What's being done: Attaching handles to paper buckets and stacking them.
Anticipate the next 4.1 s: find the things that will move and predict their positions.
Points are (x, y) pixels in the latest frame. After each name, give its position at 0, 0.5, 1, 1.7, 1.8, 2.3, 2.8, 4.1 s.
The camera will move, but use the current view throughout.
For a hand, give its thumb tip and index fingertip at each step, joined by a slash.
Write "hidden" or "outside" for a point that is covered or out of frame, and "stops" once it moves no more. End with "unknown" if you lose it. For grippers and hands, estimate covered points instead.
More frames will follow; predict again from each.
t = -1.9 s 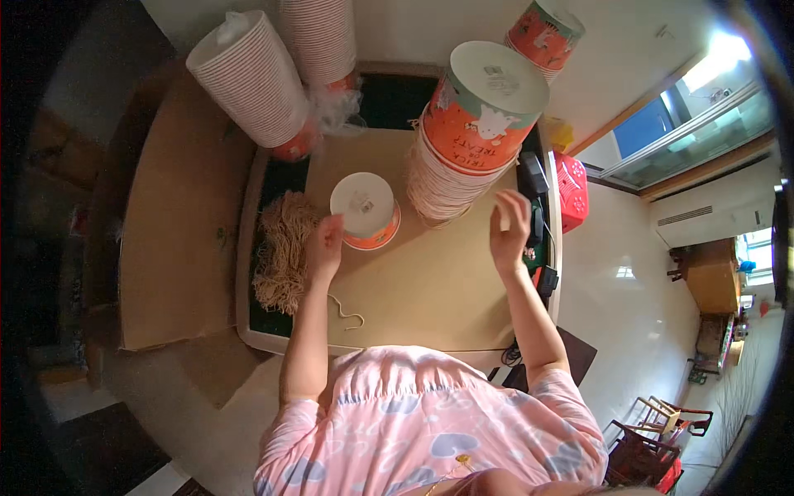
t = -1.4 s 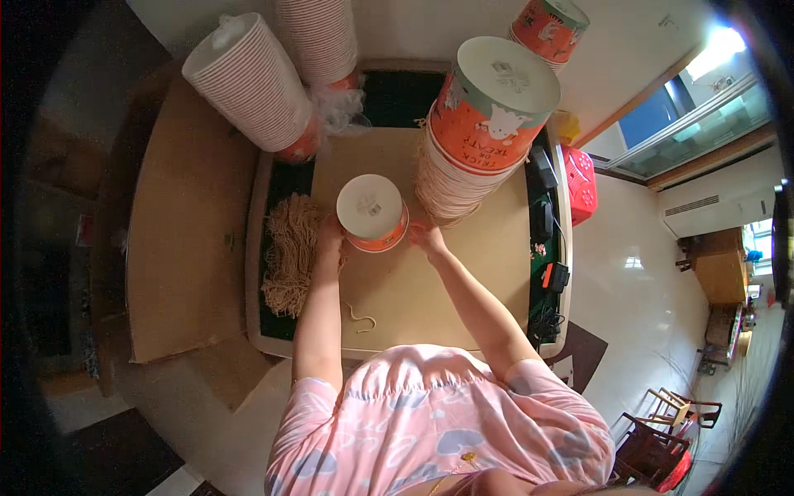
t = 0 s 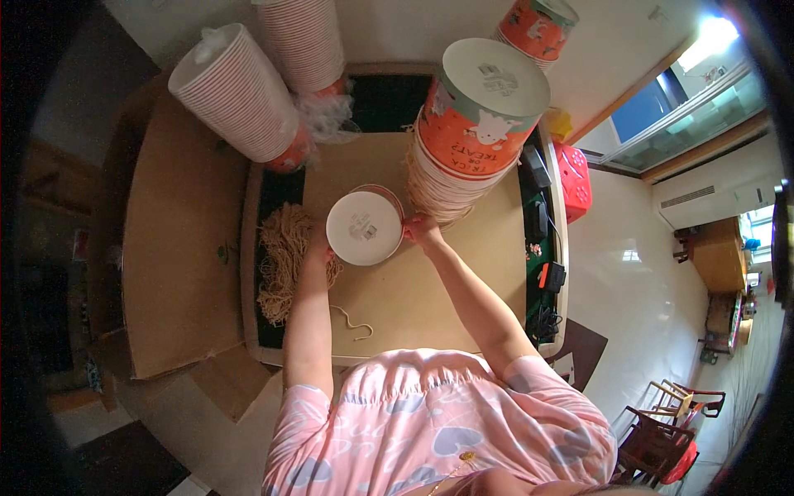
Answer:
orange trick-or-treat paper bucket: (366, 226) (371, 244) (411, 285) (424, 345) (418, 350) (402, 320) (387, 291) (405, 263)
orange trick-or-treat paper bucket: hidden hidden hidden hidden hidden (409, 278) (446, 284) (487, 283)
left hand: (329, 214)/(341, 216) (337, 217)/(350, 222) (341, 261)/(353, 257) (410, 292)/(407, 298) (410, 293)/(406, 298) (431, 328)/(424, 326) (352, 274)/(339, 262) (355, 197)/(347, 173)
right hand: (401, 223)/(403, 227) (401, 221)/(403, 224) (438, 239)/(433, 240) (421, 312)/(424, 299) (425, 315)/(427, 302) (451, 281)/(466, 279) (496, 274)/(494, 268) (421, 306)/(407, 292)

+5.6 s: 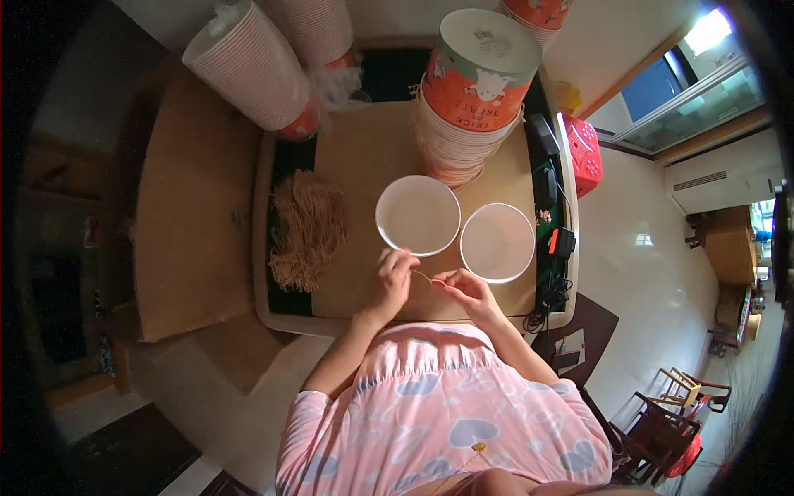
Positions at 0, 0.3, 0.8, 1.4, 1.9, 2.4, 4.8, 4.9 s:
orange trick-or-treat paper bucket: (418, 216) (409, 215) (387, 234) (387, 237) (392, 234) (400, 234) (399, 285) (399, 285)
piece of beige twine: (423, 275) (437, 277) (418, 262) (425, 260) (420, 255) (416, 275) (434, 267) (434, 267)
left hand: (409, 268)/(413, 262) (381, 238)/(383, 236) (403, 261)/(407, 250) (417, 255)/(422, 248) (421, 254)/(425, 254) (415, 244)/(418, 240) (432, 270)/(432, 267) (432, 272)/(433, 269)
right hand: (446, 286)/(448, 288) (439, 281)/(440, 284) (421, 265)/(417, 262) (427, 259)/(426, 256) (427, 258)/(426, 235) (433, 252)/(429, 241) (440, 261)/(443, 259) (440, 262)/(443, 260)

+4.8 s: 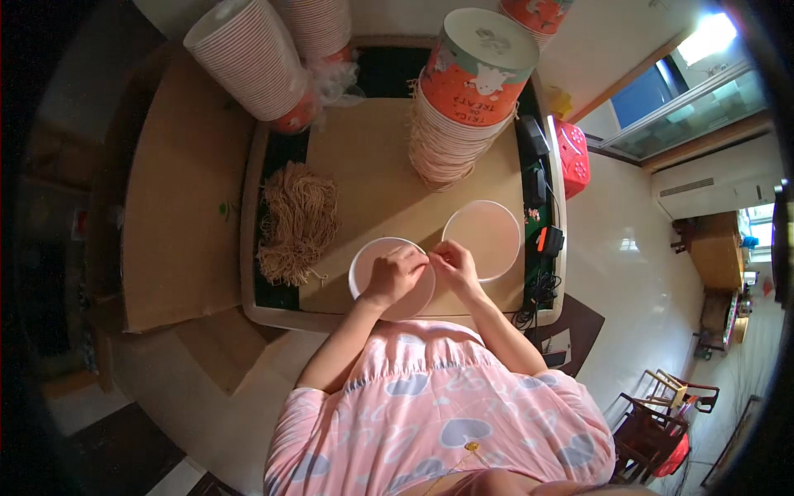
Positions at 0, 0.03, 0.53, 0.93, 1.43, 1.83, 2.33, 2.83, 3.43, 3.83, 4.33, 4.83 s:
orange trick-or-treat paper bucket: (390, 278) (389, 278) (389, 280) (388, 283) (385, 285) (383, 284) (380, 286) (377, 288) (380, 285) stops
piece of beige twine: (428, 257) (428, 257) (426, 261) (426, 264) (424, 264) (423, 262) (415, 261) (402, 266) stops
left hand: (423, 264)/(423, 261) (423, 266)/(424, 263) (420, 266)/(419, 263) (419, 266)/(416, 264) (417, 268)/(415, 265) (418, 268)/(415, 268) (403, 263)/(405, 264) (395, 266)/(396, 265) (401, 269)/(402, 265) (403, 268)/(403, 259) (397, 264)/(401, 265) (396, 265)/(396, 262)
right hand: (431, 255)/(434, 254) (430, 256)/(433, 255) (431, 263)/(431, 243) (429, 265)/(433, 246) (430, 265)/(436, 245) (425, 265)/(436, 246) (421, 270)/(425, 250) (410, 271)/(412, 262) stops

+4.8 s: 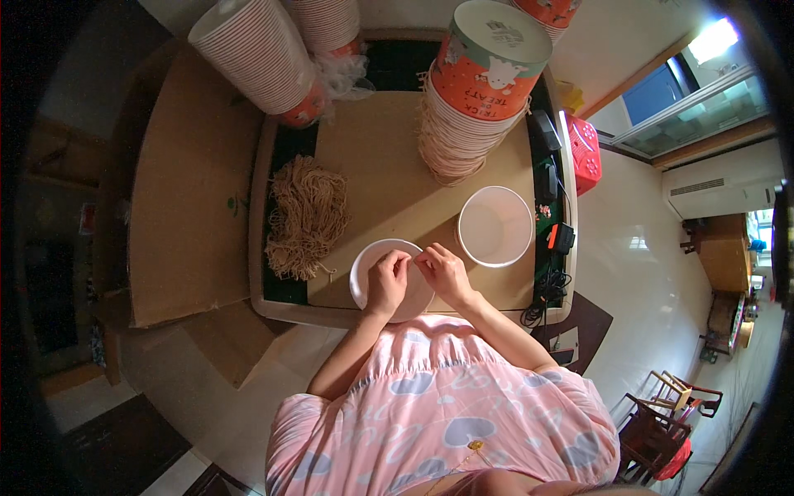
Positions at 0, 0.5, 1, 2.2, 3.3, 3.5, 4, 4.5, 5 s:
orange trick-or-treat paper bucket: (392, 279) (388, 280) (384, 278) (405, 227) (381, 217) (389, 215) (361, 211) (366, 215) (382, 209)
piece of beige twine: (413, 259) (414, 254) (431, 274) (397, 239) (380, 242) (395, 243) (412, 229) (397, 252) (390, 258)
left hand: (406, 260)/(406, 257) (404, 264)/(404, 265) (438, 292)/(437, 300) (403, 267)/(402, 264) (386, 242)/(387, 233) (394, 241)/(396, 233) (367, 240)/(368, 231) (377, 247)/(377, 238) (386, 254)/(388, 243)
right hand: (420, 263)/(424, 261) (423, 259)/(424, 255) (423, 258)/(423, 254) (449, 265)/(445, 253) (431, 251)/(429, 244) (407, 260)/(405, 253) (463, 227)/(457, 223) (428, 239)/(425, 240) (423, 233)/(406, 241)

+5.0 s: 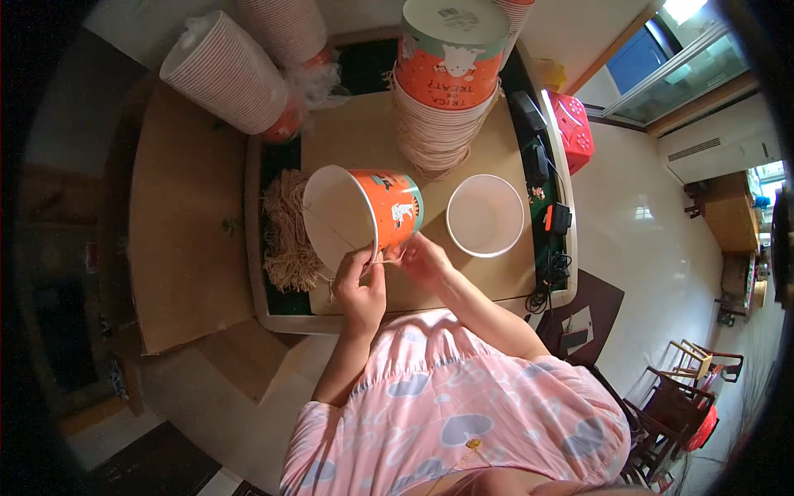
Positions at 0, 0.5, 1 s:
orange trick-or-treat paper bucket: (362, 216) (357, 227) (381, 228)
piece of beige twine: (381, 262) (384, 271) (386, 246)
left hand: (372, 259)/(372, 249) (366, 260)/(362, 243) (400, 261)/(401, 251)
right hand: (413, 232)/(397, 243) (437, 218)/(408, 223) (414, 234)/(399, 210)

